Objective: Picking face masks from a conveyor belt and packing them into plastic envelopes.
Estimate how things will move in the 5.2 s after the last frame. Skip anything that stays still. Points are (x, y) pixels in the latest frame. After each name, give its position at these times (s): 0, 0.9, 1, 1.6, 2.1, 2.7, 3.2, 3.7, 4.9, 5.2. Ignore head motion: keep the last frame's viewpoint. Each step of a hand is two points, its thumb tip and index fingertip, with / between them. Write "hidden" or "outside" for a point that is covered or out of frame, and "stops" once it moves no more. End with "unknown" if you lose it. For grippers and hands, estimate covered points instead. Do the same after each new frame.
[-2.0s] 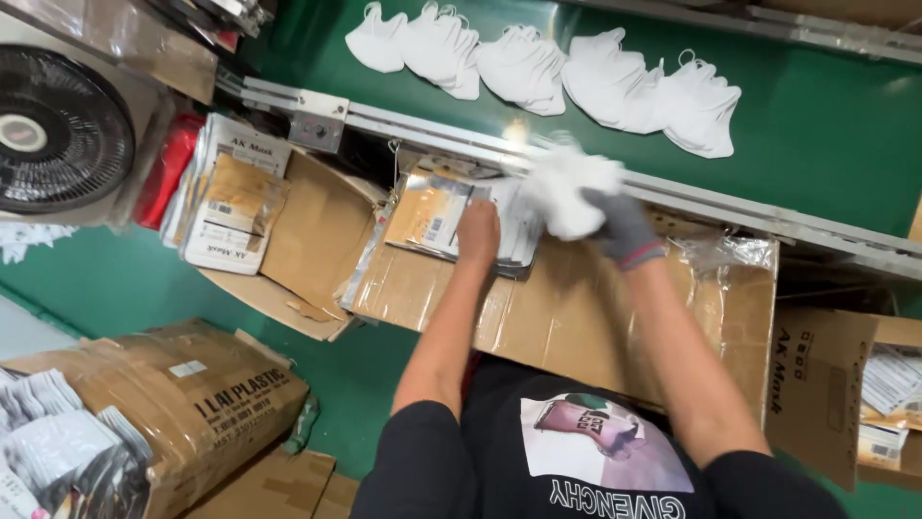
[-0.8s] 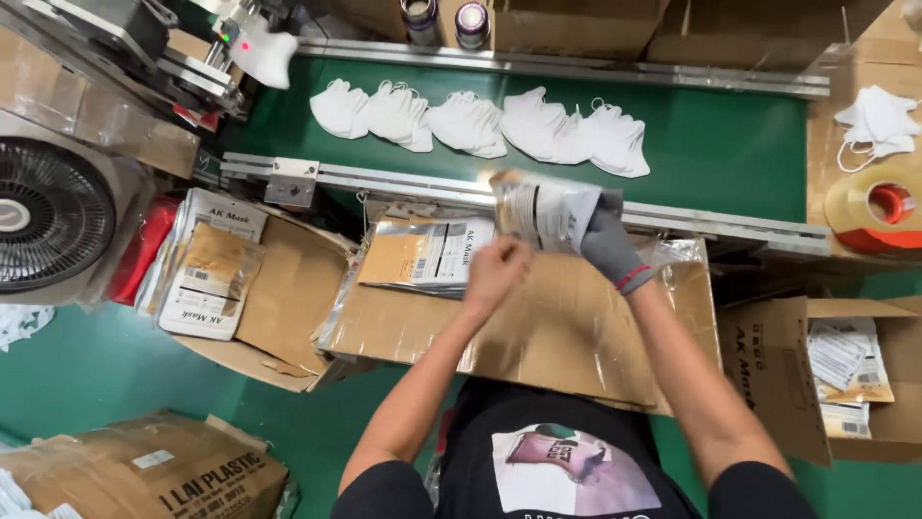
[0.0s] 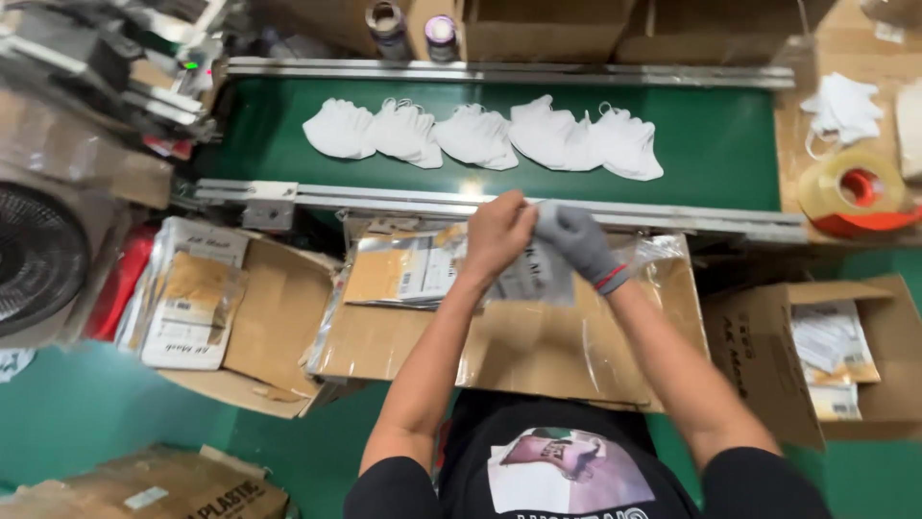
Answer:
AK Mask plastic envelope: (521, 267) (564, 259) stops
small bunch of white face masks: (627, 144) (691, 94) (692, 44) (652, 25) stops
stack of white face masks: (552, 136) (552, 136) (552, 136) (572, 121) (513, 139) (548, 111) (449, 117) (468, 143) (498, 139) (540, 104)
left hand: (529, 211)/(520, 211) (589, 165)/(583, 152) (590, 174)/(584, 158) (530, 159)/(529, 149) (524, 169)/(516, 154) (517, 129)/(498, 112) (465, 152)/(453, 141) (472, 157)/(458, 144) (501, 132)/(493, 115) (532, 88)/(527, 81)
right hand: (530, 237)/(535, 236) (699, 78)/(707, 72) (697, 34)/(705, 29) (572, 117)/(588, 120) (520, 139)/(531, 133) (558, 119)/(561, 110) (487, 119)/(489, 100) (493, 156)/(493, 135) (524, 141)/(527, 102) (649, 48)/(656, 42)

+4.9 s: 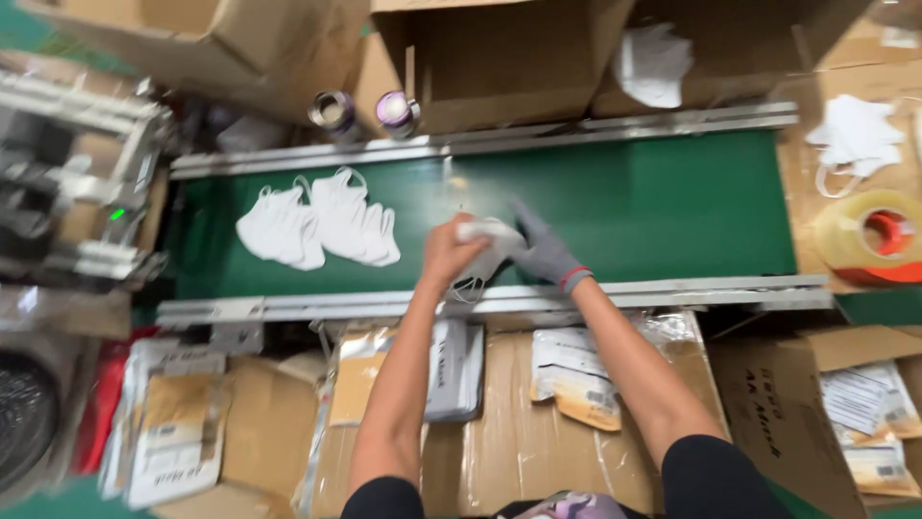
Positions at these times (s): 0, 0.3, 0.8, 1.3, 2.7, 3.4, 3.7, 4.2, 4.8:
small bunch of white face masks: (653, 66) (653, 66) (633, 53) (655, 58) stops
stack of white face masks: (484, 248) (531, 208) (574, 192) (572, 223) (500, 326) (472, 381) (506, 431) hidden hidden
AK Mask plastic envelope: (403, 372) (403, 372) (403, 372) (403, 372) (397, 360) (417, 376) (462, 380) (515, 352) (518, 394)
left hand: (486, 241)/(475, 219) (517, 198)/(509, 185) (567, 205)/(559, 190) (549, 222)/(546, 210) (437, 339)/(438, 338) (447, 389)/(446, 380) (512, 393)/(505, 387) (521, 390)/(515, 386) (503, 371)/(497, 369)
right hand: (515, 245)/(512, 199) (650, 125)/(659, 119) (638, 56)/(640, 44) (661, 135)/(658, 131) (518, 321)/(516, 297) (484, 364)/(494, 341) (512, 373)/(516, 345) (533, 361)/(530, 337) (516, 384)/(525, 377)

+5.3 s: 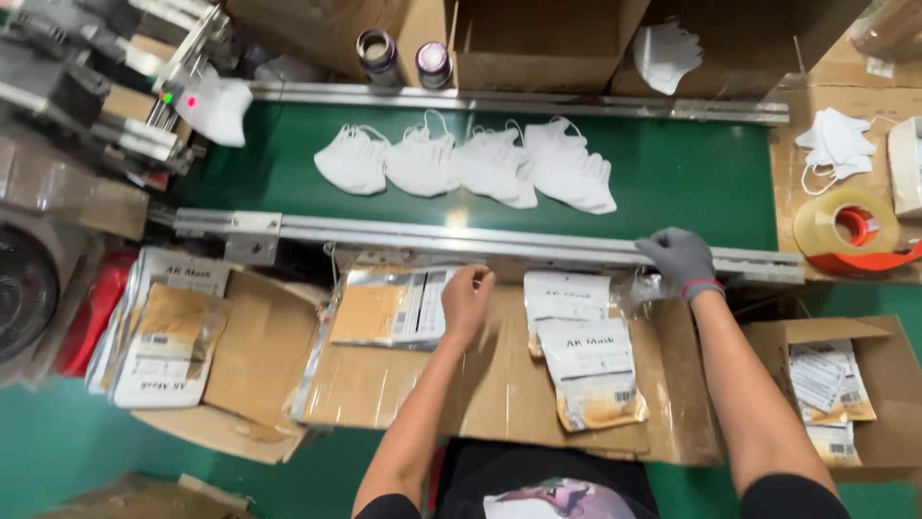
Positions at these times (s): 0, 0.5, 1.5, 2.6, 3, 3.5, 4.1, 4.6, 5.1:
stack of white face masks: (568, 167) (596, 153) (529, 142) (448, 173) (506, 120) (489, 223) (455, 273) hidden hidden
AK Mask plastic envelope: (392, 306) (392, 306) (392, 306) (392, 306) (392, 306) (406, 295) (411, 288) (465, 233) (481, 303)
left hand: (493, 276)/(488, 270) (559, 200)/(533, 160) (424, 153)/(399, 138) (450, 201)/(414, 171) (454, 248)/(441, 237) (438, 284)/(437, 281) (436, 281)/(433, 277) (478, 268)/(492, 264) (479, 254)/(477, 249)
right hand: (628, 250)/(643, 254) (593, 167)/(602, 160) (537, 146)/(537, 135) (469, 202)/(466, 168) (498, 164)/(506, 140) (505, 224)/(504, 209) (466, 273)/(478, 257) (503, 256)/(498, 243) (511, 276)/(511, 266)

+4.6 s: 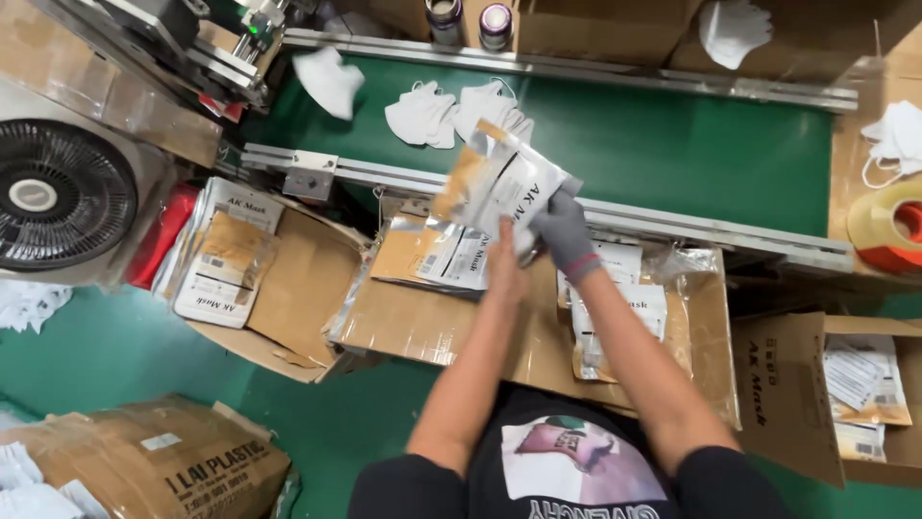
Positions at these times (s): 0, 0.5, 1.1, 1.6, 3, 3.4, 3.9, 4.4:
AK Mask plastic envelope: (501, 185) (510, 237) (534, 272) (506, 254) (588, 280) stops
stack of white face masks: (490, 112) (490, 112) (490, 112) (490, 112) (569, 121) (531, 121) (532, 127) (545, 128)
left hand: (509, 224)/(523, 226) (513, 201)/(511, 198) (531, 218)/(526, 221) (484, 204)/(485, 211) (495, 153)/(493, 154) (548, 149)/(546, 146) (497, 134)/(496, 130) (510, 168)/(515, 171)
right hand: (534, 215)/(531, 204) (540, 228)/(541, 219) (537, 228)/(539, 229) (576, 289)/(573, 292) (572, 125)/(573, 119) (540, 124)/(542, 116) (547, 126)/(550, 115) (557, 126)/(560, 113)

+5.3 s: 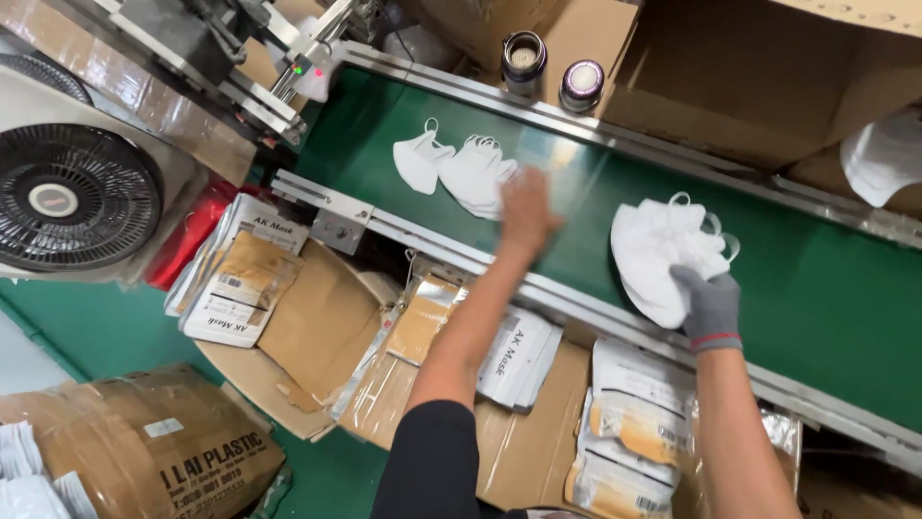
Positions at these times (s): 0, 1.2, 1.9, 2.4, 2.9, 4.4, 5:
small bunch of white face masks: (883, 159) (883, 159) (883, 159) outside (906, 141) stops
stack of white face masks: (666, 259) (569, 243) (606, 230) (737, 195) (750, 230) (594, 321) (543, 358)
AK Mask plastic envelope: (468, 340) (468, 340) (468, 340) (468, 340) (468, 340) (474, 298) (463, 325)
left hand: (562, 213)/(528, 175) (565, 271)/(547, 195) (588, 216)/(586, 204) (689, 200)/(686, 193) (692, 229)/(701, 213) (534, 293)/(534, 293) (520, 349)/(520, 338)
right hand: (677, 268)/(689, 246) (584, 252)/(598, 208) (658, 262)/(687, 215) (893, 131)/(919, 121) (879, 172)/(869, 185) (613, 310)/(617, 292) (563, 341)/(554, 333)

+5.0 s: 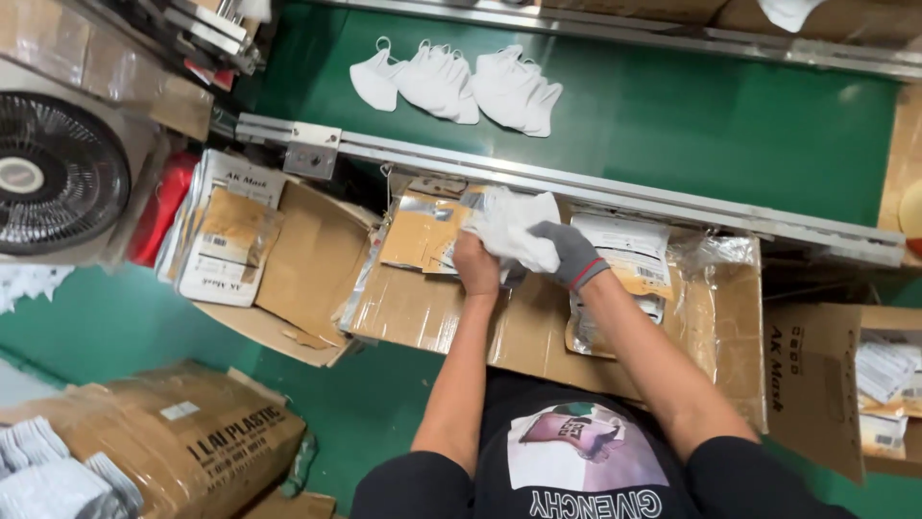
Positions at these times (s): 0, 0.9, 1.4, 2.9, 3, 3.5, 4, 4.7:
AK Mask plastic envelope: (439, 235) (588, 164) (548, 249) (611, 315) stops
stack of white face masks: (516, 92) (516, 92) (516, 92) (516, 92) (516, 92) (650, 43) (623, 59) (609, 48)
left hand: (494, 241)/(493, 231) (575, 254)/(564, 249) (547, 210)/(545, 204) (494, 178)/(495, 174) (526, 179)/(525, 173) (547, 103)/(531, 94) (509, 100)/(501, 97) (604, 137)/(602, 130)
right hand: (531, 227)/(523, 226) (595, 214)/(594, 194) (592, 243)/(601, 233) (677, 158)/(695, 178) (634, 119)/(666, 141) (646, 96)/(648, 93) (621, 100)/(623, 91) (615, 106)/(617, 102)

